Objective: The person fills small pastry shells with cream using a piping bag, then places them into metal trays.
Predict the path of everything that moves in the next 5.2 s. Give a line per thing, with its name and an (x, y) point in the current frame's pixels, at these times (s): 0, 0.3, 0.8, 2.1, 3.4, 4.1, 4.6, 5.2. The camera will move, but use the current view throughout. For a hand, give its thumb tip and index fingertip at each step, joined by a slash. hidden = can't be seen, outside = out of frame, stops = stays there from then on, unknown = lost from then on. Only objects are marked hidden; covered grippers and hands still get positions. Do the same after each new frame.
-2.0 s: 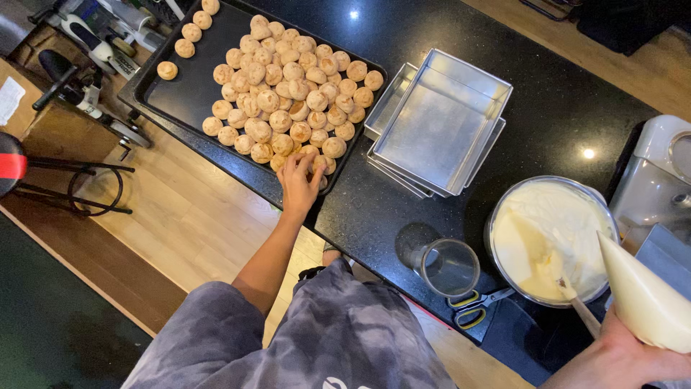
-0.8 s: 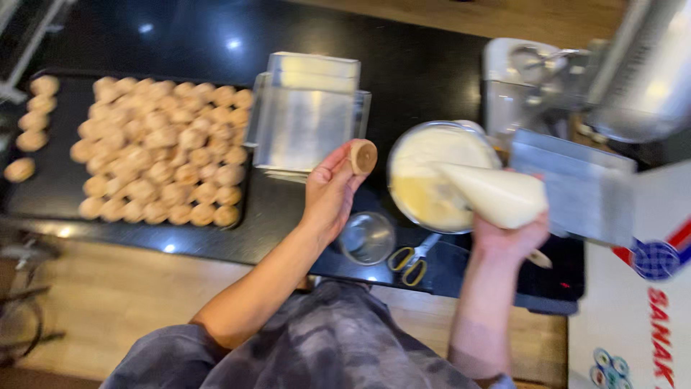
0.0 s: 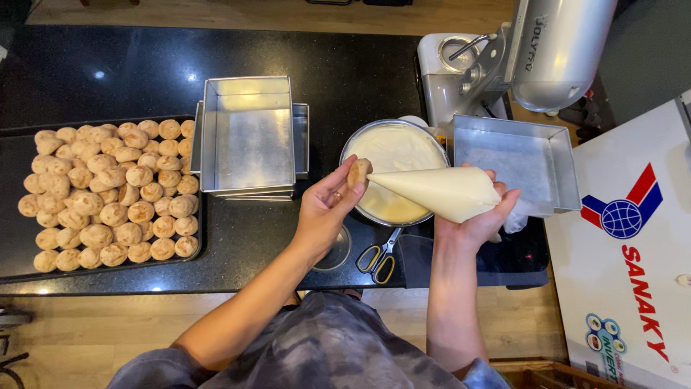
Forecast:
cream-filled piping bag: (445, 191) (443, 191) (441, 191) (439, 196) (452, 202) (452, 201) (482, 207) (485, 212)
small round pastry shell: (358, 173) (358, 177) (358, 178) (360, 180) (377, 181) (375, 183) (377, 185) (379, 195)
left hand: (361, 188)/(355, 158) (362, 191)/(355, 162) (361, 191)/(355, 164) (363, 191)/(358, 165) (382, 188)/(381, 173) (383, 196)/(383, 173) (385, 200)/(389, 172) (377, 209)/(400, 192)
right hand: (519, 193)/(491, 195) (517, 185)/(489, 197) (512, 183)/(487, 198) (508, 190)/(486, 200) (520, 198)/(498, 209) (516, 201)/(497, 207) (555, 220)/(531, 221) (556, 225)/(533, 225)

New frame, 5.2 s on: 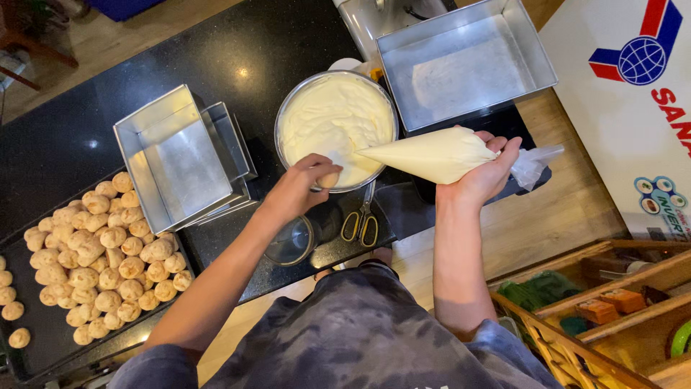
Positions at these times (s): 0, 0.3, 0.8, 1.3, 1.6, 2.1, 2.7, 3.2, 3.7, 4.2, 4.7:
cream-filled piping bag: (437, 155) (435, 155) (444, 159) (442, 160) (442, 157) (423, 139) (396, 133) (352, 166) (363, 170) stops
small round pastry shell: (328, 177) (332, 188) (268, 185) (219, 183) (236, 195) (224, 198) stops
small round pastry shell: (159, 251) (159, 251) (159, 251) (159, 251) (159, 251) (151, 258) (142, 266) (198, 212) (245, 198) (257, 198) (261, 197)
left hand: (324, 195)/(339, 170) (322, 200)/(343, 182) (261, 196)/(264, 166) (229, 189)/(213, 173) (225, 190)/(223, 190) (132, 254)/(122, 254) (160, 257)/(152, 254) (184, 219)/(189, 196) (240, 214)/(237, 179) (252, 211)/(251, 179) (255, 210)/(253, 178)
right hand: (521, 140)/(495, 150) (518, 140)/(492, 152) (522, 143)/(496, 156) (516, 147)/(490, 156) (511, 144)/(486, 132) (472, 122)/(440, 104) (435, 112)/(405, 99) (408, 131)/(373, 135) (438, 125)/(411, 158) (427, 121)/(410, 158) (425, 120)/(408, 157)

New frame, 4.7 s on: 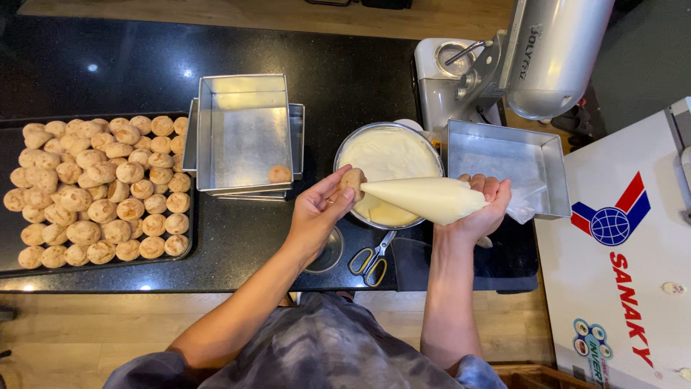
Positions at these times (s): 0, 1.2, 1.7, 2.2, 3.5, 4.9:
cream-filled piping bag: (434, 199) (438, 202) (441, 205) (445, 205) (474, 216) (466, 210)
small round pastry shell: (353, 184) (360, 184) (366, 186) (372, 184) (370, 203) (260, 173)
left hand: (351, 192)/(350, 166) (361, 199)/(356, 169) (372, 199)/(368, 172) (378, 200)/(372, 169) (359, 215)/(384, 197) (250, 173)/(264, 167)
right hand: (510, 180)/(487, 202) (508, 193)/(488, 205) (510, 202)/(489, 212) (514, 202)/(495, 215) (544, 229)/(521, 236) (534, 216)/(513, 224)

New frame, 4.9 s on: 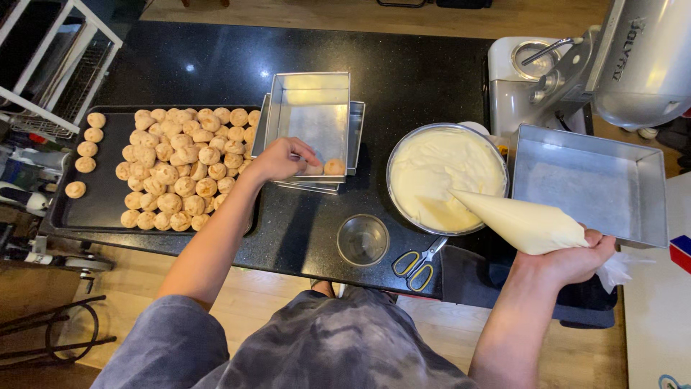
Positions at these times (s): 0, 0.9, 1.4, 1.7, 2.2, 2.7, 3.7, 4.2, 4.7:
cream-filled piping bag: (529, 225) (475, 138) (508, 124) (543, 147) (490, 171) (524, 202) (499, 201) (479, 232) (518, 231)
small round pastry shell: (240, 208) (240, 208) (240, 208) (240, 208) (240, 208) (240, 208) (230, 193) (330, 163) (409, 180)
left hand: (303, 167)/(317, 162) (511, 102)/(517, 135) (537, 109)/(523, 161) (555, 166)/(549, 140) (471, 188)/(484, 156) (405, 188)/(406, 160) (227, 189)/(218, 184) (318, 165)/(314, 148) (392, 177)/(408, 164)
right hand: (616, 240)/(588, 247) (455, 155)/(464, 141) (483, 163)/(508, 128) (507, 148)/(501, 141) (521, 156)/(499, 149) (600, 204)/(571, 203) (574, 217)/(542, 211) (553, 248)/(514, 242) (621, 254)/(578, 258)

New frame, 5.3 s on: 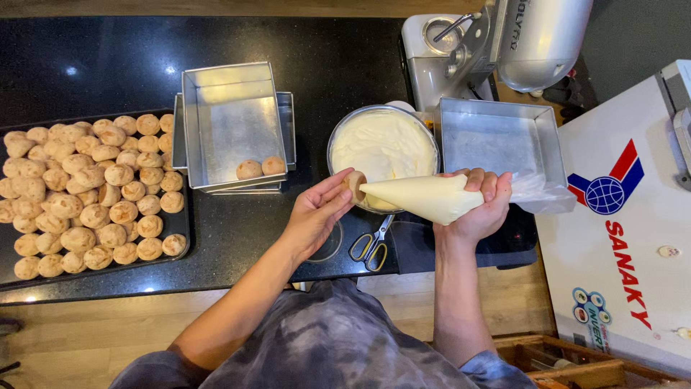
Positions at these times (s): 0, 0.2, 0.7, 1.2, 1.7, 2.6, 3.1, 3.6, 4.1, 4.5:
cream-filled piping bag: (432, 198) (431, 197) (430, 197) (426, 198) (433, 199) (435, 200) (432, 197) (460, 205) (479, 218) (477, 215)
small round pastry shell: (354, 187) (353, 188) (353, 189) (353, 189) (354, 188) (360, 186) (358, 186) (360, 180) (380, 191) (378, 198)
left hand: (346, 193)/(353, 171) (346, 194)/(353, 171) (347, 196)/(353, 173) (347, 196)/(352, 175) (347, 195)/(352, 172) (361, 196)/(359, 169) (364, 196)/(364, 171) (366, 195)/(372, 166) (374, 204)/(396, 183) (370, 208)/(392, 193)
right hand: (512, 176)/(485, 198) (507, 171)/(485, 195) (503, 173)/(482, 195) (497, 170)/(478, 194) (504, 174)/(484, 197) (504, 181)/(485, 201) (500, 187)/(482, 204) (530, 206)/(509, 218) (549, 226)/(526, 236) (546, 224)/(524, 235)

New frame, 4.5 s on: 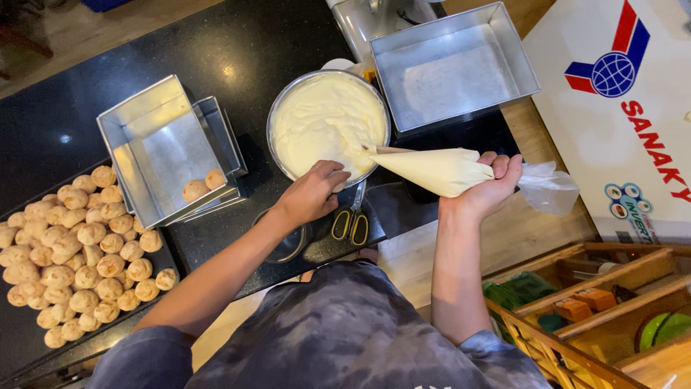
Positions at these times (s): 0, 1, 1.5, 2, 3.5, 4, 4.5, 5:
cream-filled piping bag: (444, 171) (427, 171) (388, 177) (397, 193) (409, 193) (423, 193) (384, 169) (360, 155)
small round pastry shell: (338, 184) (306, 171) (319, 169) (292, 175) (306, 179) (203, 202) stops
left hand: (331, 197)/(347, 175) (286, 174)/(300, 156) (303, 177)/(308, 160) (268, 183)/(277, 163) (283, 186)/(292, 168) (158, 206)/(177, 186) (183, 210)/(193, 201) (116, 213)/(114, 201)
right hand: (522, 158)/(499, 178) (500, 161)/(480, 179) (457, 168)/(438, 185) (460, 187)/(433, 202) (475, 193)/(452, 206) (495, 184)/(470, 201) (457, 144)/(436, 169) (422, 132)/(403, 156)

